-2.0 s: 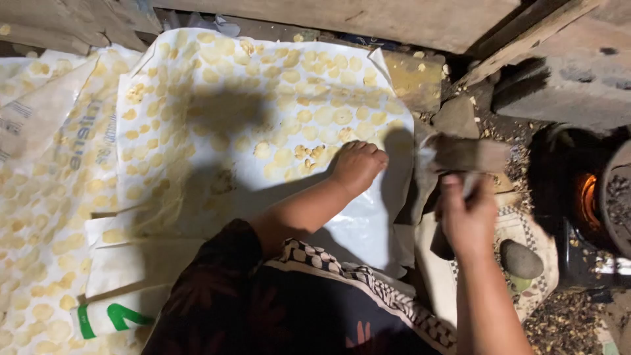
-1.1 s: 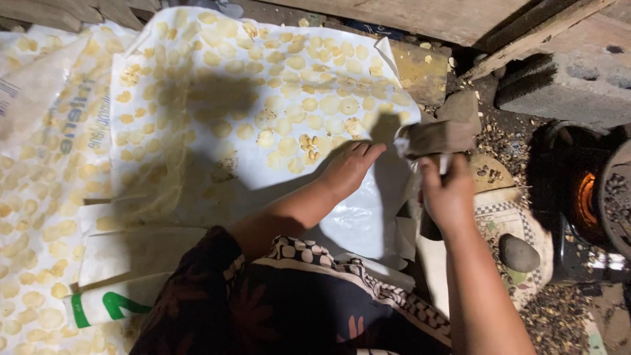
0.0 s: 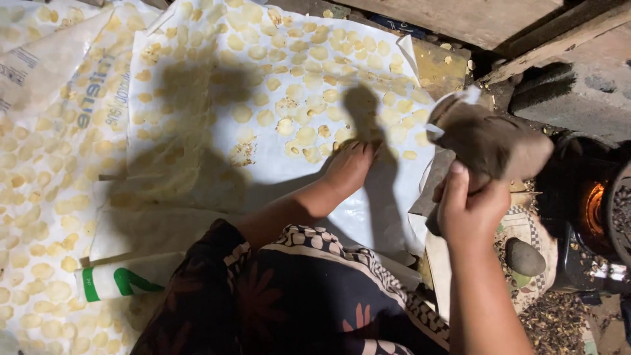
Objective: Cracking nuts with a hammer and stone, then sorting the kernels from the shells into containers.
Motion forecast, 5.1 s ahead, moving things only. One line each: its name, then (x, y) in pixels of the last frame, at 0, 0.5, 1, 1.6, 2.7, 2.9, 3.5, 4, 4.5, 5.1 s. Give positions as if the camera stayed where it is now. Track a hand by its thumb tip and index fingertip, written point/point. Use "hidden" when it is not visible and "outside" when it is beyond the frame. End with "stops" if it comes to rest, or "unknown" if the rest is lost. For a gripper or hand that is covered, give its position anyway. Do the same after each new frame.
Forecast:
metal hammer: (483, 158) (415, 160) (460, 155) (435, 153) (396, 163) (355, 178) (359, 155) (322, 173) (327, 142) (335, 129)
left hand: (363, 158)/(370, 150) (344, 151)/(343, 141) (345, 152)/(350, 145) (336, 163)/(349, 142) (322, 169)/(322, 165) (305, 165)/(303, 158) (304, 168)/(304, 164) (267, 115)/(266, 102) (262, 95)/(258, 93) (261, 149)/(257, 145)
right hand: (456, 164)/(461, 162) (400, 169)/(417, 167) (428, 167)/(430, 165) (410, 166)/(415, 160) (378, 173)/(394, 158) (353, 184)/(372, 172) (353, 172)/(367, 163) (325, 191)/(344, 174) (327, 159)/(345, 148) (318, 151)/(328, 121)

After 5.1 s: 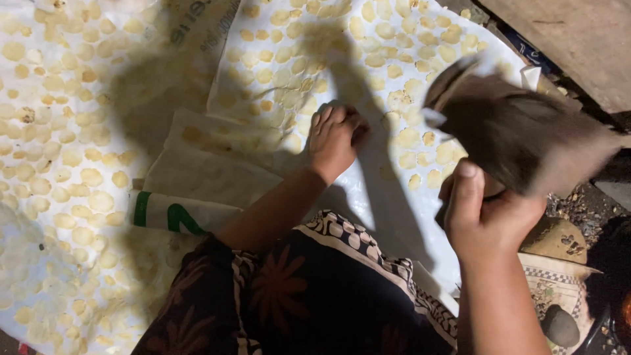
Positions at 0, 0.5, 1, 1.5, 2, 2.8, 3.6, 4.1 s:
metal hammer: (508, 153) (397, 137) (417, 204) (472, 225) (513, 231) stops
round grey stone: (560, 325) (560, 325) (560, 325) (560, 325) (575, 338) outside (580, 343) (544, 342)
white plastic sheet with flattened kernels: (370, 99) (370, 99) (387, 119) (398, 117) (431, 131) (524, 151) stops
apple-print cloth mat: (552, 306) (552, 306) (552, 306) (552, 306) (552, 306) (521, 318) (563, 340) (535, 318)
left hand: (367, 133)/(365, 128) (341, 136)/(344, 110) (365, 140)/(370, 111) (385, 124)/(386, 89) (437, 167)/(467, 140) (506, 267)/(511, 256) (559, 279)/(586, 262) (529, 352)/(565, 350)
right hand: (463, 163)/(484, 139) (386, 151)/(402, 147) (401, 216)/(423, 203) (447, 227)/(463, 229) (554, 341)/(544, 332) outside/(598, 341) outside/(573, 341) outside

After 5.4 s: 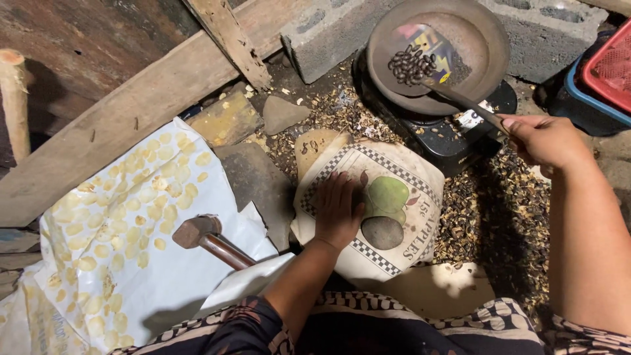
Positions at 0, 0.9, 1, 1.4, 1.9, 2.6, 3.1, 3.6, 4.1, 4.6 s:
perforated ladle: (441, 89) (450, 72) (448, 71) (439, 90) (415, 173) (443, 142) (550, 138) (463, 47) (459, 36) (426, 68)
scoopful of dark nuts: (412, 65) (433, 51) (433, 45) (419, 70) (375, 163) (329, 218) stops
left hand: (362, 206)/(353, 181) (361, 204)/(352, 178) (360, 204)/(351, 178) (362, 206)/(348, 179) (371, 213)/(339, 171) (357, 198)/(338, 167) (262, 224)/(264, 178) (205, 326)/(183, 288) (197, 340)/(174, 299) (197, 343)/(175, 303)
right hand: (510, 125)/(498, 124) (522, 122)/(515, 119) (523, 125)/(516, 123) (511, 135)/(509, 130) (493, 227)/(494, 211) (488, 227)/(498, 209) (525, 231)/(534, 220) (466, 107)/(470, 87) (466, 109)/(474, 88) (440, 109)/(442, 102)

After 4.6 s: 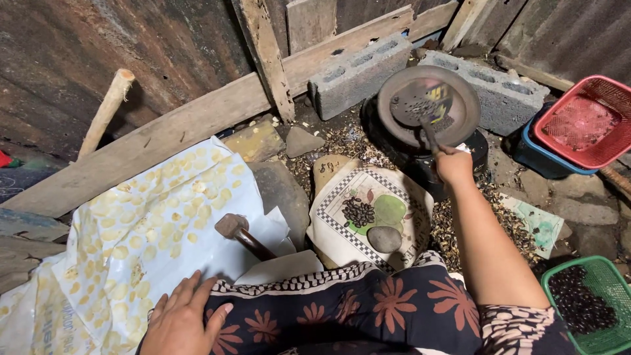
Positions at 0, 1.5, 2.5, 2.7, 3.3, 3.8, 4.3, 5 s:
perforated ladle: (426, 121) (428, 114) (410, 185) (405, 187) (590, 278) (547, 293) (545, 284) (556, 294)
left hand: (229, 308)/(212, 274) (223, 299)/(214, 287) (233, 281)/(222, 262) (233, 278)/(224, 259) (248, 255)/(243, 224) (251, 261)/(250, 234) (256, 259)/(253, 233) (259, 259)/(257, 234)
right hand: (437, 151)/(438, 147) (457, 160)/(452, 152) (445, 252)/(447, 230) (442, 255)/(443, 232) (547, 340)/(569, 330) (545, 334)/(538, 333) (561, 343)/(552, 331) outside/(554, 346)

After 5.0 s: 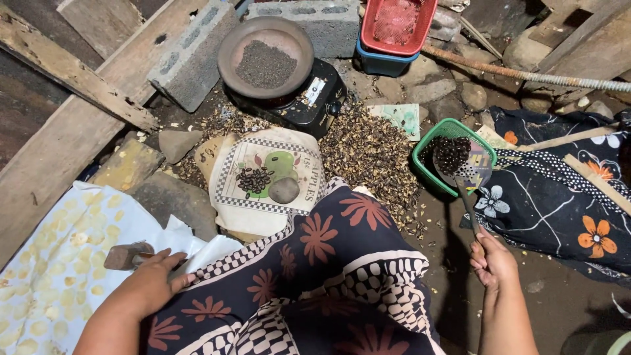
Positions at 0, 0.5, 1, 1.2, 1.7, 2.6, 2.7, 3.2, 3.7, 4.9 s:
round grey stone: (284, 189) (284, 189) (284, 189) (284, 189) (284, 189) (284, 189) (287, 182) (308, 146) (300, 138) (300, 142)
perforated ladle: (462, 183) (449, 160) (332, 54) (316, 43) (304, 62) (297, 41) stops
scoopful of dark nuts: (453, 155) (434, 134) (295, 37) (264, 45) (261, 55) stops
left hand: (194, 278)/(184, 254) (191, 279)/(184, 252) (191, 279)/(187, 248) (193, 287)/(185, 256) (203, 293)/(192, 269) (210, 211)/(216, 199) (244, 190)/(247, 187) (302, 160)/(301, 157) (295, 168)/(292, 162) (286, 157)/(286, 150)
right hand: (480, 237)/(476, 225) (480, 223)/(474, 211) (381, 98)/(374, 89) (358, 82)/(357, 70) (347, 99)/(339, 95) (315, 122)/(313, 125) (300, 199)/(294, 186) (317, 159)/(323, 141) (307, 143)/(312, 130) (307, 154)/(310, 137)

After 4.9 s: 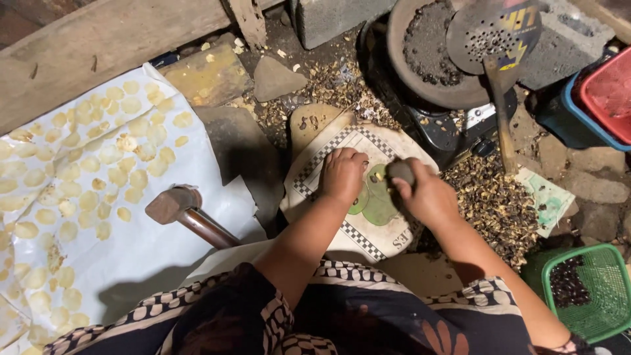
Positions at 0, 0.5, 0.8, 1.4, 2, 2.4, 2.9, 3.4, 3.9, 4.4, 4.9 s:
round grey stone: (400, 173) (390, 160) (386, 164) (390, 164) (387, 162) (396, 162) (386, 172) (389, 162) (381, 162) (369, 158) (373, 153)
left hand: (363, 165)/(367, 156) (369, 170)/(367, 163) (371, 180)/(371, 176) (362, 168)/(367, 159) (370, 175)/(370, 166) (360, 169)/(363, 157) (368, 173)/(368, 169) (354, 170)/(355, 160) (352, 171)/(352, 157) (355, 173)/(354, 160) (348, 169)/(347, 159)
right hand: (393, 180)/(406, 161) (387, 170)/(394, 147) (385, 174)/(394, 153) (384, 176)/(392, 155) (383, 177)/(391, 157) (391, 166)/(403, 148) (384, 180)/(391, 158) (386, 165)/(398, 150) (379, 163)/(395, 148) (367, 172)/(375, 150) (375, 159)/(383, 139)

